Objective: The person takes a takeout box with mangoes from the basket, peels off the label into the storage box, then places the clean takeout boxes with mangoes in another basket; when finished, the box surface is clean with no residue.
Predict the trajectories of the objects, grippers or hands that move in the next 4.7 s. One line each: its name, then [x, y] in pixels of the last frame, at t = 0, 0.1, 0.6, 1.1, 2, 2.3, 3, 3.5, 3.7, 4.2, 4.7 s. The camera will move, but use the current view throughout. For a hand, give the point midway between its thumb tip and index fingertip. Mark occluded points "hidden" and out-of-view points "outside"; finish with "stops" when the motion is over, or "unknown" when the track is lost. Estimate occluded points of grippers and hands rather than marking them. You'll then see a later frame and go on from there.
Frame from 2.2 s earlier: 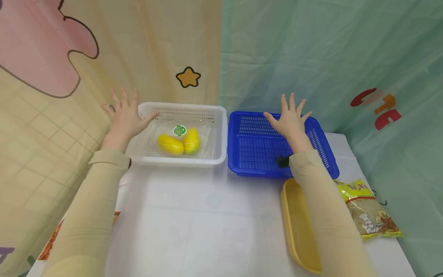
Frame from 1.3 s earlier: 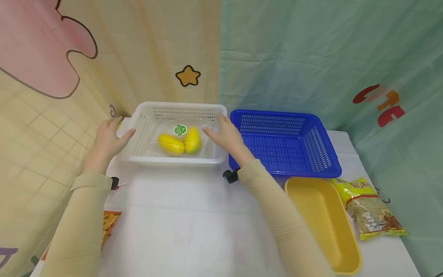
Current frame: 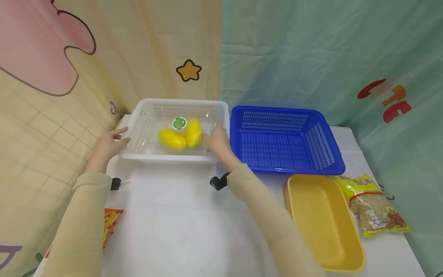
clear plastic takeout box with mangoes: [180, 132] [180, 128] [214, 166] [229, 215] [235, 205] stops
round green sticker label: [179, 123] [180, 120] [214, 158] [226, 208] [232, 198] stops
left hand: [125, 132] [125, 132] [125, 133] [126, 132] [136, 139] [183, 182] [201, 194] stops
right hand: [210, 127] [212, 124] [255, 160] [266, 209] [267, 203] [268, 204] [268, 204] [244, 188] [232, 191] [228, 194] [229, 193]

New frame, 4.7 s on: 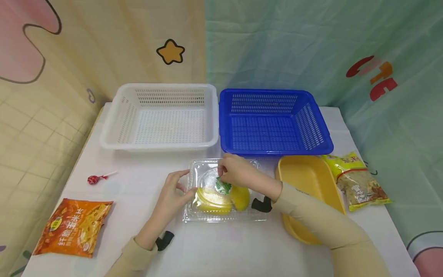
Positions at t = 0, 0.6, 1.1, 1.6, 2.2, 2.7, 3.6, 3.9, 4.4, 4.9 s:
clear plastic takeout box with mangoes: [224, 191] [226, 190] [225, 190] [225, 190] [225, 190] [223, 192] [219, 185] [217, 182] [229, 141] [265, 116]
round green sticker label: [223, 185] [292, 175] [295, 190] stops
left hand: [190, 181] [190, 181] [190, 180] [190, 181] [190, 181] [187, 182] [177, 177] [175, 174] [180, 132] [227, 105]
right hand: [219, 180] [296, 172] [294, 185] [291, 178] [307, 134] [296, 125] [325, 119] [326, 122] stops

